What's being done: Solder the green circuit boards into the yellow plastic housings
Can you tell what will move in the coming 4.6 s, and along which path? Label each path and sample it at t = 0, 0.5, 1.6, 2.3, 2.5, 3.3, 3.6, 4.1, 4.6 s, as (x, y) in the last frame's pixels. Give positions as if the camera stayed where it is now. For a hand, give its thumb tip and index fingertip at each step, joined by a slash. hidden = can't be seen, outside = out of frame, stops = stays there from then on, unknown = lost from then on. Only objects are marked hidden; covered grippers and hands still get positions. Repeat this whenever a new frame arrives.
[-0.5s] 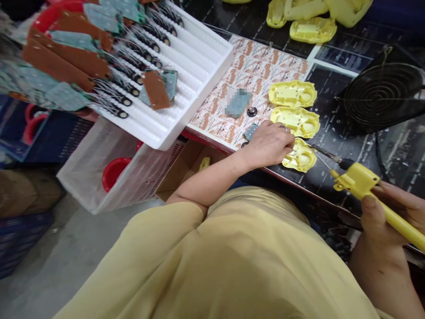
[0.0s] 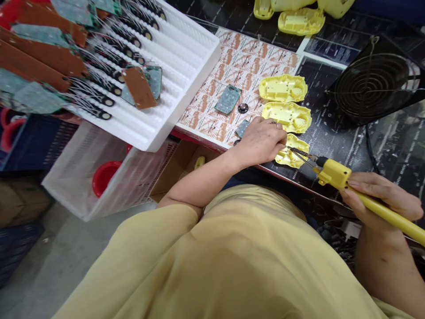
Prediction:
yellow soldering gun: (345, 181) (364, 174) (357, 170) (359, 159) (340, 156) (345, 156) (361, 152) (323, 115) (375, 157)
open yellow plastic housing: (287, 116) (287, 116) (287, 116) (287, 116) (287, 116) (287, 116) (287, 116) (290, 120) (288, 126)
green circuit board with wires: (243, 128) (244, 130) (252, 139) stops
green circuit board with wires: (228, 99) (228, 99) (229, 100) (244, 101) (244, 100) (244, 103) (244, 103) (243, 108) (247, 107)
left hand: (278, 142)/(279, 148) (281, 142)/(280, 148) (239, 77)/(241, 77) (277, 118)/(279, 122) (276, 118)/(279, 121) (276, 118)/(280, 121) (279, 118)/(281, 120) (284, 114)/(284, 117) (285, 117)/(285, 124)
right hand: (338, 183)/(342, 191) (350, 181)/(376, 174) (347, 173)/(372, 163) (345, 163)/(372, 148) (329, 160)/(342, 154) (332, 160)/(344, 157) (341, 162)/(356, 135) (304, 134)/(296, 130) (354, 165)/(383, 140)

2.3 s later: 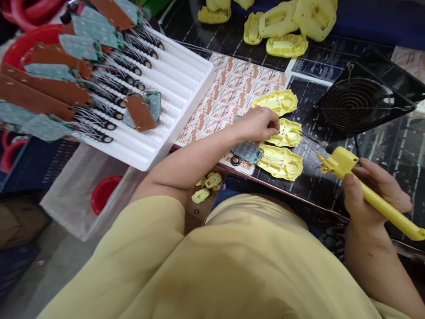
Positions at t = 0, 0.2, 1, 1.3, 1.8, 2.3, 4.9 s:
yellow soldering gun: (351, 171) (333, 168) (337, 168) (350, 165) (313, 130) (363, 170) hidden
open yellow plastic housing: (284, 133) (284, 133) (284, 133) (284, 133) (283, 136) (283, 143) (283, 143)
green circuit board with wires: (239, 120) (239, 119) (239, 121) (239, 120) (239, 125) (242, 124) (256, 132)
left hand: (271, 132)/(274, 135) (270, 132)/(274, 134) (271, 132)/(275, 134) (273, 131)/(276, 133) (277, 128)/(278, 130) (279, 131)/(279, 137) (148, 89)/(149, 87)
right hand: (338, 174)/(361, 161) (322, 172)/(334, 166) (325, 172)/(336, 170) (333, 176)/(345, 148) (297, 148)/(290, 143) (345, 178)/(369, 155) unknown

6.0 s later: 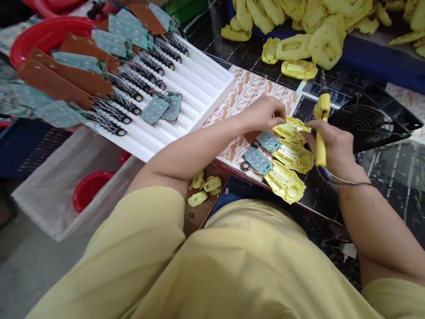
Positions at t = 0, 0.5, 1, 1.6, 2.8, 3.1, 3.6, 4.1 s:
yellow soldering gun: (322, 117) (342, 155) (334, 151) (345, 151) (337, 158) (333, 157) (344, 155) (397, 187)
brown-backed circuit board with wires: (252, 136) (255, 143) (254, 144) (254, 144) (255, 140) stops
left hand: (280, 122)/(281, 124) (282, 125)/(286, 126) (284, 125)/(287, 128) (282, 126)/(286, 128) (280, 131)/(283, 132) (280, 131)/(284, 132) (280, 131)/(284, 132) (282, 130)/(289, 120)
right hand: (298, 133)/(302, 129) (334, 158)/(346, 142) (329, 154)/(333, 153) (338, 153)/(348, 142) (328, 161)/(333, 162) (322, 162)/(330, 160) (338, 157)/(346, 149) (373, 200)/(417, 191)

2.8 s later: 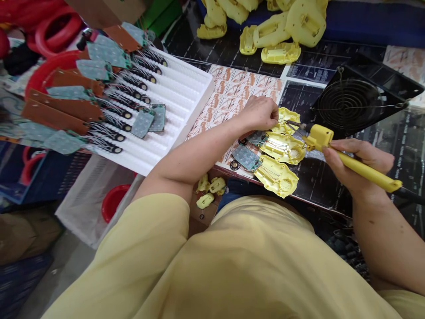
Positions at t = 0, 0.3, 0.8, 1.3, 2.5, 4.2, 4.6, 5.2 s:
yellow soldering gun: (328, 144) (324, 143) (336, 138) (393, 169) (399, 180) (413, 169) (416, 164) (317, 162)
open yellow plastic housing: hidden hidden hidden hidden hidden hidden (278, 141) (290, 166)
open yellow plastic housing: hidden hidden hidden hidden hidden hidden (265, 125) (256, 131)
open yellow plastic housing: hidden hidden hidden hidden hidden hidden (240, 116) (249, 105)
domed yellow plastic housing: hidden hidden hidden hidden hidden (262, 85) (262, 95) (281, 101)
open yellow plastic housing: hidden hidden hidden hidden hidden hidden (281, 114) (291, 124)
left hand: (269, 123)/(273, 123) (269, 122)/(274, 123) (269, 123)/(274, 123) (270, 122)/(277, 110) (225, 167)/(228, 169) (262, 104)/(262, 76) (252, 152)/(267, 135) (248, 125)/(253, 115)
right hand: (318, 147)/(324, 148) (313, 149)/(322, 147) (328, 142)/(338, 132) (367, 186)/(416, 171) (347, 189)/(398, 186) (383, 171)/(375, 174) (370, 169)/(372, 168) (296, 175)/(296, 171)

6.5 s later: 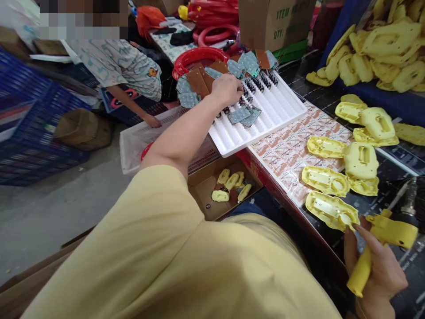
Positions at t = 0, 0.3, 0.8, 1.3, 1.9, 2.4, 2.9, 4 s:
yellow soldering gun: (385, 235) (387, 237) (391, 239) (400, 219) (422, 230) (395, 234) (371, 223) (382, 284)
green circuit board with brown back: (251, 116) (251, 116) (260, 90) (323, 156) (339, 204) (326, 211) (279, 189) hidden
left hand: (240, 93)/(245, 94) (250, 104)/(257, 106) (268, 69)/(255, 75) (344, 154)/(316, 146) (342, 200)/(317, 184) (372, 218)/(341, 203) (320, 194)/(322, 197) (318, 202)/(315, 205)
right hand: (346, 226)/(356, 216) (351, 228)/(352, 222) (353, 228)/(355, 227) (332, 217)/(359, 215) (349, 216)/(381, 226) (335, 220)/(346, 224) (326, 223)/(340, 217) (365, 280)/(377, 295)

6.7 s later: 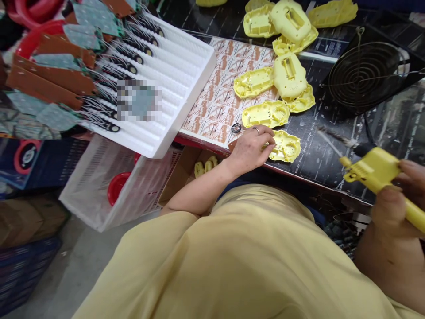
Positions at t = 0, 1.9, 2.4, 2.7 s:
yellow soldering gun: hidden hidden (293, 98) (298, 106)
green circuit board with wires: (142, 101) (151, 96) (144, 97) hidden
left hand: (270, 142)/(273, 147) (142, 76)/(140, 76) (126, 65)/(124, 71) unknown

